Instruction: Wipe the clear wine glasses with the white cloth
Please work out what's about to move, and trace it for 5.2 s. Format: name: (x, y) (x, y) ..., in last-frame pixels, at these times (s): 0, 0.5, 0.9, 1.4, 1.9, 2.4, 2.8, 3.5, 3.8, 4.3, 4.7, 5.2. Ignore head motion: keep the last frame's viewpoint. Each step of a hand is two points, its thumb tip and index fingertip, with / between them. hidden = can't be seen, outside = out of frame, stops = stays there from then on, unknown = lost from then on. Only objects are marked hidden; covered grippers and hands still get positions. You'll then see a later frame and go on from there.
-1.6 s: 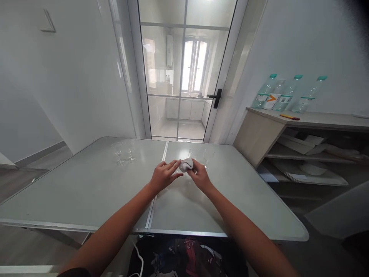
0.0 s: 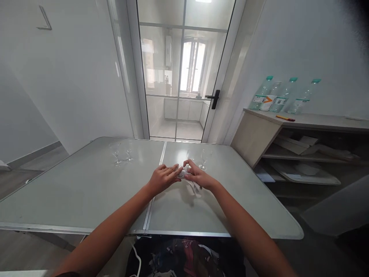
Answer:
white cloth: (187, 177) (184, 178) (188, 170) (187, 172) (192, 173) (193, 176) (193, 173) (192, 172) (193, 164) (192, 176) (200, 159) (193, 170)
clear wine glass: (182, 173) (179, 177) (181, 169) (181, 172) (181, 170) (183, 172) (183, 170) (185, 172) (182, 169) (183, 173) (180, 166) (181, 169)
left hand: (180, 180)/(183, 170) (180, 174)/(181, 179) (180, 174)/(177, 167) (178, 173)/(178, 174) (179, 175)/(177, 169) (178, 173)/(177, 175) (178, 175)/(178, 168) (180, 175)/(181, 176) (175, 170)/(178, 176) (177, 175)/(177, 173) (174, 172)/(175, 167) (175, 174)/(177, 169)
right hand: (184, 176)/(184, 168) (185, 183)/(176, 168) (186, 168)/(185, 159) (188, 175)/(182, 163) (191, 162)/(184, 158) (191, 166)/(185, 159) (193, 166)/(186, 156) (192, 177)/(186, 161) (195, 167)/(198, 160) (192, 179)/(192, 171) (203, 161)/(208, 160) (190, 171)/(187, 162)

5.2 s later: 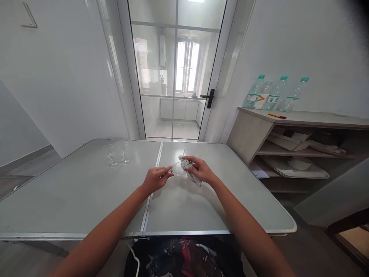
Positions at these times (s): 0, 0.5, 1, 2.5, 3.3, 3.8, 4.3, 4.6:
white cloth: (190, 169) (193, 178) (184, 168) (204, 150) (184, 169) (184, 169) (179, 171) (182, 166)
clear wine glass: (178, 169) (178, 171) (173, 162) (176, 164) (180, 171) (180, 172) (180, 177) (181, 171)
left hand: (172, 174)/(173, 169) (172, 176)/(174, 171) (168, 166)/(166, 163) (172, 169)/(171, 166) (175, 173)/(175, 175) (175, 172)/(175, 179) (177, 183)/(177, 183) (178, 178)/(178, 177)
right hand: (187, 170)/(183, 162) (184, 167)/(183, 172) (190, 165)/(187, 162) (203, 157)/(206, 163) (188, 164)/(181, 156) (188, 161)/(184, 154) (185, 171)/(178, 171) (189, 159)/(181, 160)

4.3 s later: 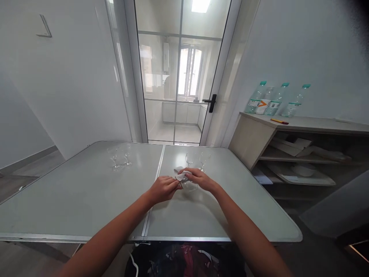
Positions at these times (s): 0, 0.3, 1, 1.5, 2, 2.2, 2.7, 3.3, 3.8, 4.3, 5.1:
white cloth: (182, 175) (184, 170) (183, 163) (183, 165) (179, 168) (182, 170) (180, 183) (179, 175) (181, 174) (180, 174) (186, 176)
clear wine glass: (183, 181) (184, 175) (179, 168) (181, 167) (179, 174) (179, 175) (176, 172) (173, 172) (173, 172) (172, 171) (176, 174)
left hand: (179, 187)/(179, 187) (181, 182)/(180, 181) (178, 175)/(175, 181) (178, 172)/(178, 175) (177, 174)/(177, 182) (177, 178)/(178, 185) (176, 172)/(175, 166) (175, 171)/(171, 164) (175, 171)/(170, 164) (174, 169)/(168, 163) (180, 181)/(175, 166)
right hand: (187, 175)/(181, 175) (192, 163)/(184, 164) (184, 178)/(175, 173) (193, 162)/(186, 163) (178, 172)/(177, 174) (177, 175)/(179, 175) (180, 176)/(178, 180) (176, 178)/(177, 178) (176, 182)/(179, 180) (178, 177)/(178, 177) (181, 180)/(183, 178)

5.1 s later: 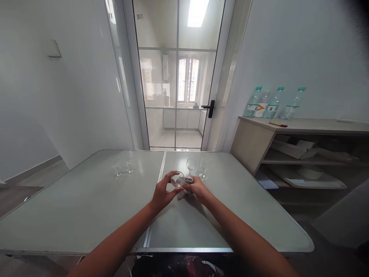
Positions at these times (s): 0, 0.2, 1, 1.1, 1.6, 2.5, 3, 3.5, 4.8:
white cloth: (188, 182) (185, 187) (177, 191) (179, 188) (187, 175) (184, 171) (180, 182) (180, 196) hidden
clear wine glass: (178, 180) (176, 180) (172, 179) (172, 177) (173, 174) (182, 188) (171, 176) (178, 181) hidden
left hand: (181, 188)/(176, 173) (181, 186)/(176, 172) (175, 176)/(173, 171) (174, 175)/(173, 171) (175, 178)/(169, 166) (180, 183)/(181, 179) (170, 173)/(167, 166) (181, 183)/(176, 172) unknown
right hand: (183, 186)/(185, 184) (182, 187)/(183, 185) (178, 185)/(174, 190) (178, 187)/(174, 189) (183, 175)/(184, 182) (184, 184)/(179, 172) (180, 184)/(178, 186) (186, 201)/(176, 196) unknown

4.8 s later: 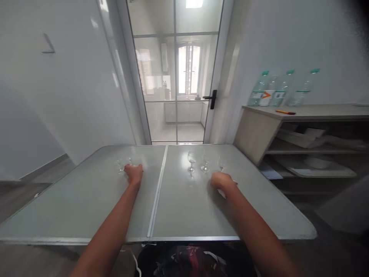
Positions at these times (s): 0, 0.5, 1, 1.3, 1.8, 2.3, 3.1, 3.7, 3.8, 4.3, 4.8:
white cloth: hidden (223, 185) (206, 184) (192, 182) (189, 181) (190, 178) (187, 195) (183, 189) (184, 193) (192, 164) (192, 176)
clear wine glass: (131, 160) (137, 155) (140, 154) (168, 155) (183, 173) (181, 175) (182, 180) (174, 169) (175, 170) (186, 170) (188, 177)

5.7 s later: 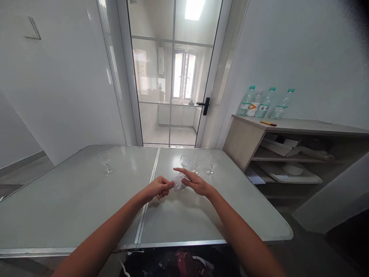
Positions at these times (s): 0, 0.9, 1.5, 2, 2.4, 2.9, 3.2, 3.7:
white cloth: (179, 182) (179, 178) (181, 178) (183, 180) (179, 178) (183, 181) (180, 177) (183, 174)
left hand: (175, 182)/(168, 194) (175, 186)/(170, 182) (176, 182)/(166, 193) (176, 181)/(175, 198) (176, 185)/(171, 185) (175, 181)/(177, 198) (175, 186)/(172, 183) (174, 178)/(176, 188)
right hand: (182, 179)/(174, 169) (182, 169)/(177, 164) (181, 182)/(175, 172) (182, 173)/(176, 171) (182, 169)/(178, 167) (186, 173)/(181, 174) (183, 168)/(179, 167) (188, 168)/(187, 165)

